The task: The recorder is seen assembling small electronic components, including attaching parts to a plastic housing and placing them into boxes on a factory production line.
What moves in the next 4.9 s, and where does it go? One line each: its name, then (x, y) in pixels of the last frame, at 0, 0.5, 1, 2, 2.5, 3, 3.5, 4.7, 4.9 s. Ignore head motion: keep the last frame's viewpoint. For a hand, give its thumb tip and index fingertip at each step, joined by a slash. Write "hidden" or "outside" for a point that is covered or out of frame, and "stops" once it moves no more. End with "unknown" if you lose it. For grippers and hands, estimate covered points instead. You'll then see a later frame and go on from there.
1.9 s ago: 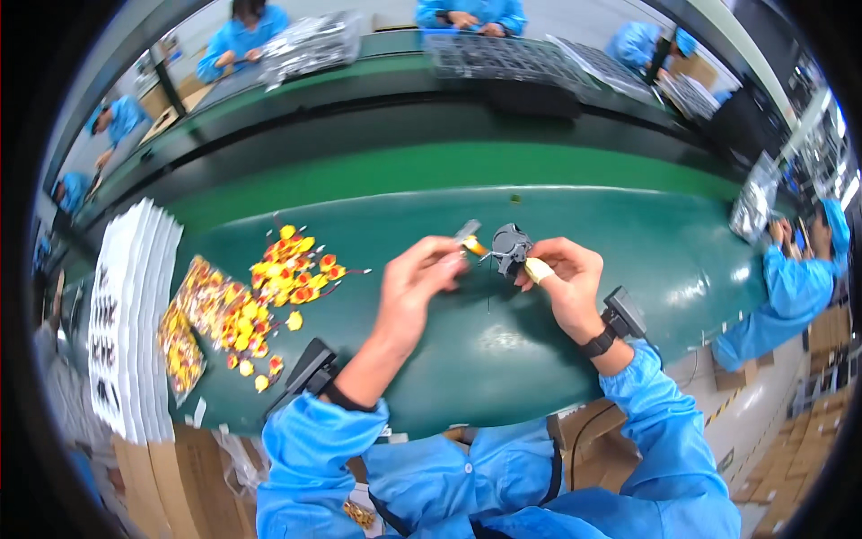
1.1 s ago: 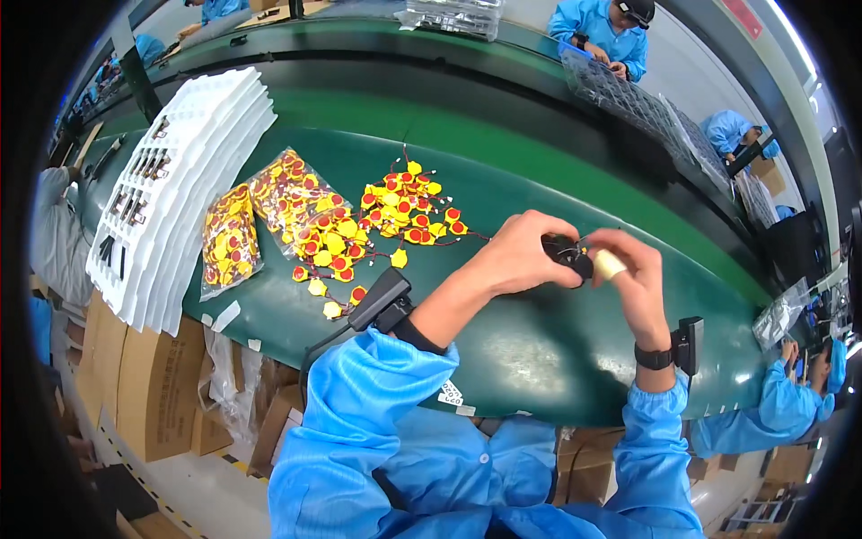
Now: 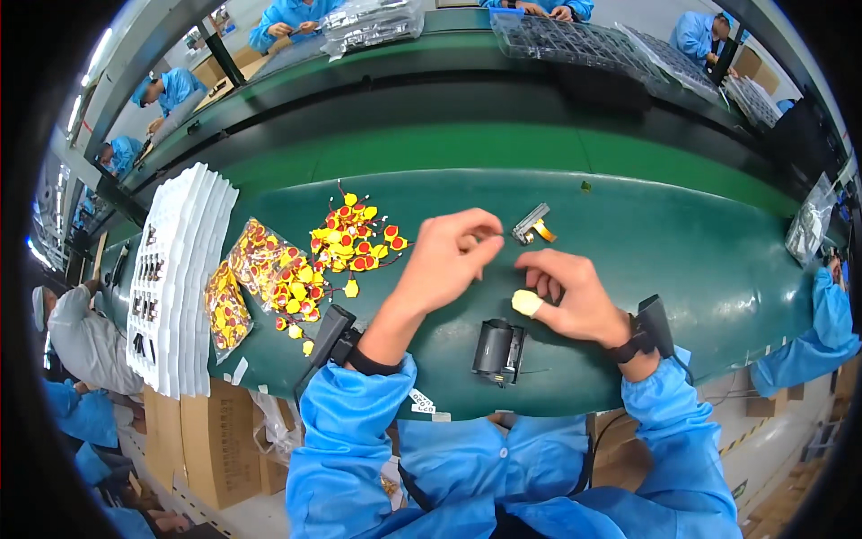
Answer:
black plastic housing: (498, 350) (498, 350) (498, 350) (498, 350) (498, 350) (498, 350) (498, 350) (562, 300) (545, 315)
small yellow speaker with wires: (399, 244) (399, 244) (399, 243) (532, 275) (525, 273) (525, 271) (567, 234) (574, 233) (549, 269)
left hand: (495, 242)/(495, 235) (396, 248)/(399, 228) (405, 245)/(405, 233) (513, 288)/(521, 260) (512, 283)/(522, 281) (513, 282)/(522, 280) (461, 247)/(462, 244) (546, 324)/(543, 320) (559, 343)/(560, 310)
right hand: (524, 302)/(523, 269) (508, 345)/(492, 317) (536, 298)/(529, 268) (544, 279)/(535, 294) (541, 275)/(534, 286) (541, 270)/(531, 281) (581, 239)/(571, 246) (582, 243)/(579, 243) (558, 281)/(562, 272)

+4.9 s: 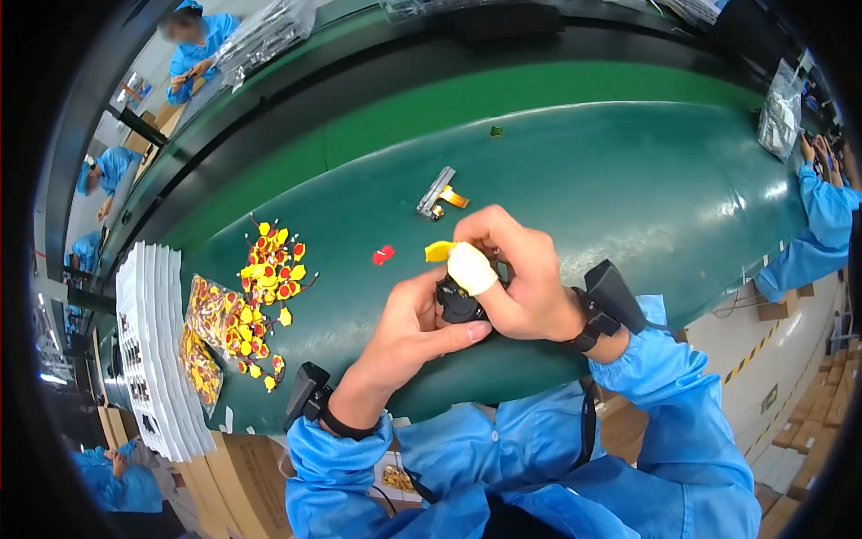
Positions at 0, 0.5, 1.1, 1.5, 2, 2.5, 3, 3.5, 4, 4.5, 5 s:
black plastic housing: (461, 299) (436, 278) (433, 270) (428, 267) (419, 267) (422, 269) (432, 267) (445, 275) (445, 272) (455, 272) (441, 298)
small yellow speaker with wires: (439, 251) (481, 225) (438, 297) (440, 290) (435, 285) (406, 285) (425, 287) (442, 297) (444, 298) (433, 309) hidden
left hand: (487, 326)/(485, 285) (461, 308)/(451, 289) (448, 304)/(441, 287) (450, 302)/(436, 292) (444, 299)/(436, 285) (408, 300)/(419, 275) (424, 292)/(432, 285) (425, 292)/(436, 302) (431, 293)/(436, 299) (403, 302)/(429, 257) (461, 361)/(436, 239)
right hand: (460, 258)/(463, 246) (489, 247)/(492, 231) (453, 296)/(458, 289) (455, 287)/(463, 285) (454, 283)/(457, 272) (443, 304)/(425, 243) (437, 316)/(425, 239) (436, 319)/(436, 250) (441, 315)/(441, 217) (453, 321)/(465, 243) (479, 291)/(451, 283)

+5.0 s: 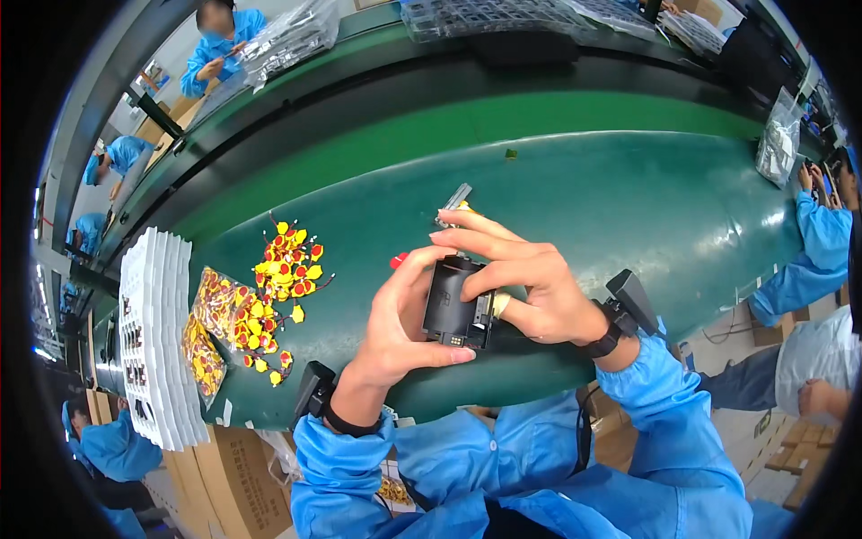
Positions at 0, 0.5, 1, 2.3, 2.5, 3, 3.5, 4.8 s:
black plastic housing: (458, 302) (375, 228) (364, 230) (401, 265) (399, 266) (404, 270) (394, 267) (393, 271)
metal print head with orange ribbon cable: (457, 202) (457, 202) (464, 206) (441, 259) (438, 262) (436, 263) (437, 272) hidden
left hand: (474, 361)/(456, 248) (407, 250)/(373, 201) (397, 257)/(371, 202) (447, 311)/(412, 231) (447, 324)/(409, 233) (435, 288)/(421, 245) (433, 312)/(417, 230) (445, 294)/(417, 250)
right hand: (493, 297)/(469, 288) (488, 214)/(498, 192) (453, 228)/(469, 193) (462, 313)/(464, 251) (461, 313)/(462, 248) (458, 287)/(456, 246) (464, 277)/(466, 241) (436, 315)/(432, 262)

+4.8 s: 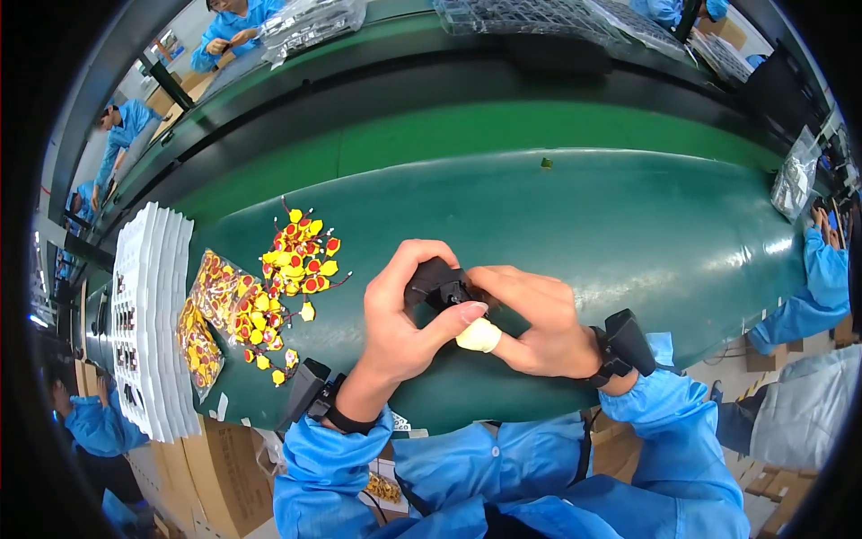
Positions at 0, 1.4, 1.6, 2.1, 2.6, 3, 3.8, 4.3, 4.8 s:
black plastic housing: (439, 286) (436, 283) (435, 263) (385, 259) (433, 117) (388, 122) stops
metal print head with orange ribbon cable: hidden (455, 275) (450, 243) (405, 236) (436, 103) (395, 111) stops
left hand: (480, 308)/(453, 258) (425, 236)/(436, 248) (430, 236)/(432, 232) (443, 240)/(424, 219) (440, 239)/(426, 221) (464, 265)/(458, 269) (491, 245)/(475, 259) (505, 254)/(503, 261) (497, 251)/(501, 266)
right hand: (466, 328)/(470, 273) (456, 311)/(458, 281) (478, 271)/(475, 243) (465, 242)/(467, 213) (471, 110)/(482, 112) (514, 207)/(511, 187) (494, 216)/(491, 207) (490, 252)/(478, 234) (485, 255)/(477, 245)

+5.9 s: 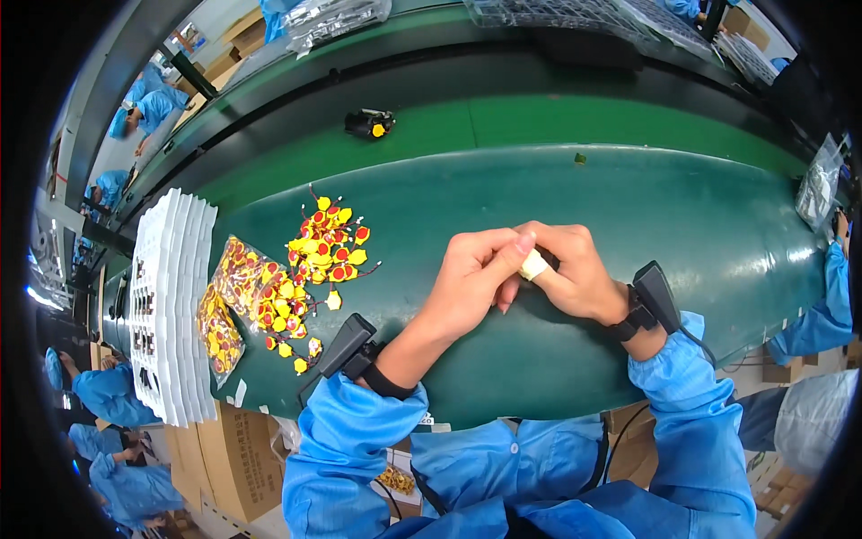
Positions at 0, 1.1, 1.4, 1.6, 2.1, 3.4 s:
left hand: (528, 240)/(531, 268) (534, 261)/(534, 231) (532, 260)/(532, 229) (533, 259)/(534, 233) (533, 263)/(537, 260) (520, 236)/(523, 240)
right hand: (513, 259)/(512, 250) (523, 247)/(522, 225) (522, 249)/(523, 229) (520, 250)/(522, 232) stops

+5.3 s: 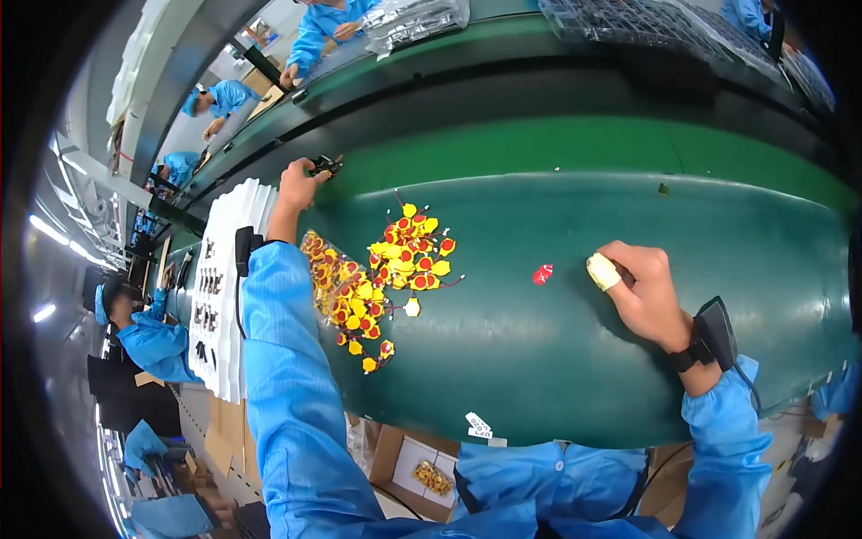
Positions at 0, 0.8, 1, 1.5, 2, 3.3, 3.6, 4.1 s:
black plastic housing: (323, 167) (314, 167) (312, 166) (308, 167) (301, 170) (276, 182) stops
small yellow speaker with wires: hidden (312, 172) (312, 174) (309, 175) (305, 174) (279, 185) stops
left hand: (325, 170)/(315, 171) (313, 173)/(305, 177) (312, 174)/(305, 178) (309, 174)/(301, 172) (296, 179)/(292, 173) (566, 282)/(562, 286) (568, 282)/(563, 282) (606, 286)/(595, 301)

